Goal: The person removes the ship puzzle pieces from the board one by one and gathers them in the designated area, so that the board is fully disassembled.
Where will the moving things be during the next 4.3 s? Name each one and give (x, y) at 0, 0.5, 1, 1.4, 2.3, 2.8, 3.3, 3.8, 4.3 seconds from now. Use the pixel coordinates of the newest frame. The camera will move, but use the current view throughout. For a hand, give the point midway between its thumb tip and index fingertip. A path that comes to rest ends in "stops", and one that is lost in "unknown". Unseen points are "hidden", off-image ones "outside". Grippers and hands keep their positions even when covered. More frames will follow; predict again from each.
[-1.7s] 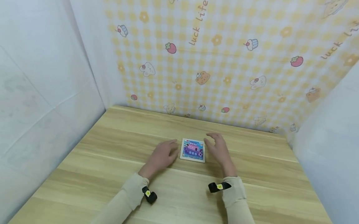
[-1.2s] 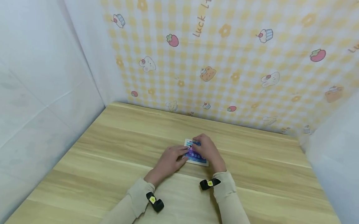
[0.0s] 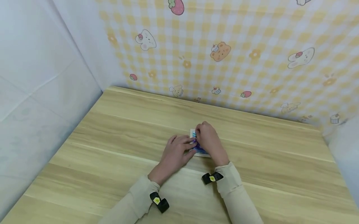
striped teal and white corner puzzle piece: hidden (194, 135) (194, 136) (195, 135) (196, 136) (220, 133) (234, 145) (235, 145) (237, 146)

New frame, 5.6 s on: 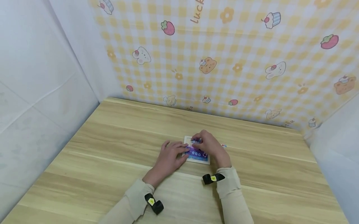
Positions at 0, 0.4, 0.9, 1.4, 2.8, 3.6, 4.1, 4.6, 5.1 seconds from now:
blue puzzle piece with cabin windows: (196, 141) (196, 140) (199, 136) (237, 147) (234, 149) stops
right hand: (190, 144) (192, 141) (201, 138) (238, 146) (234, 148) (238, 138) (200, 145) (199, 147) (201, 144)

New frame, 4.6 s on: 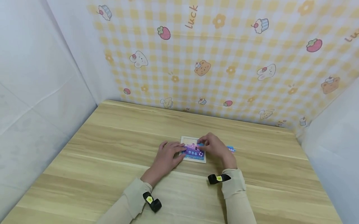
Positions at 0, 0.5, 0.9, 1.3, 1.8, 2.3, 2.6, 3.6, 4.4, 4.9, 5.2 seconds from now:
light blue sky corner puzzle piece: (201, 144) (201, 141) (208, 139) (245, 150) stops
purple ship bow puzzle piece: (187, 148) (187, 148) (187, 148) (187, 148) (187, 148) (187, 148) (187, 148) (187, 148) (186, 146) (189, 144) (206, 145)
right hand: (196, 146) (198, 143) (207, 139) (243, 145) (244, 149) (243, 149) (248, 145) (192, 141) (182, 146) (187, 143) (205, 145)

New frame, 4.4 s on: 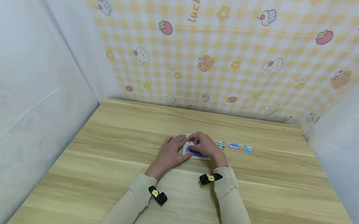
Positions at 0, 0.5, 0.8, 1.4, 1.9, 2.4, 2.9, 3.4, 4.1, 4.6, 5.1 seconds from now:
purple ship bow puzzle piece: (190, 144) (193, 142) (210, 143) (224, 155) stops
right hand: (185, 144) (190, 141) (209, 143) (222, 154) (222, 154) (223, 154) (220, 145) (193, 142) stops

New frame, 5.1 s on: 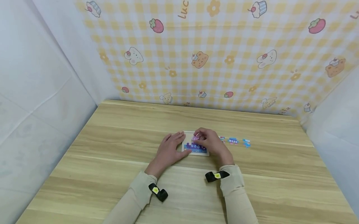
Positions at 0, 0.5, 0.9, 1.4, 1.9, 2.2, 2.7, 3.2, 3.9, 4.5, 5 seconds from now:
pink ship center puzzle piece: (195, 140) (196, 139) (229, 142) (236, 152) stops
purple and pink ship stern puzzle piece: (203, 143) (203, 143) (203, 143) (203, 143) (203, 143) (203, 143) (203, 143) (202, 143) (203, 142) (204, 140) (247, 143)
right hand: (192, 139) (193, 138) (227, 140) (236, 151) (236, 151) (236, 150) (224, 144) (197, 144) (200, 143) (202, 140) (245, 142)

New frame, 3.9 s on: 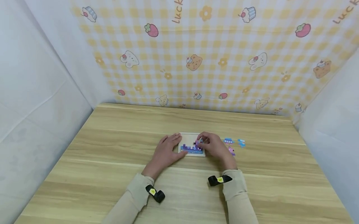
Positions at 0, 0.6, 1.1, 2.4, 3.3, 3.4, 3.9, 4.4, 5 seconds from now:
purple and pink ship stern puzzle piece: (199, 142) (199, 140) (241, 142) (243, 153) stops
right hand: (195, 143) (197, 140) (239, 142) (243, 152) (245, 148) (242, 146) (194, 140) (181, 149) (182, 148)

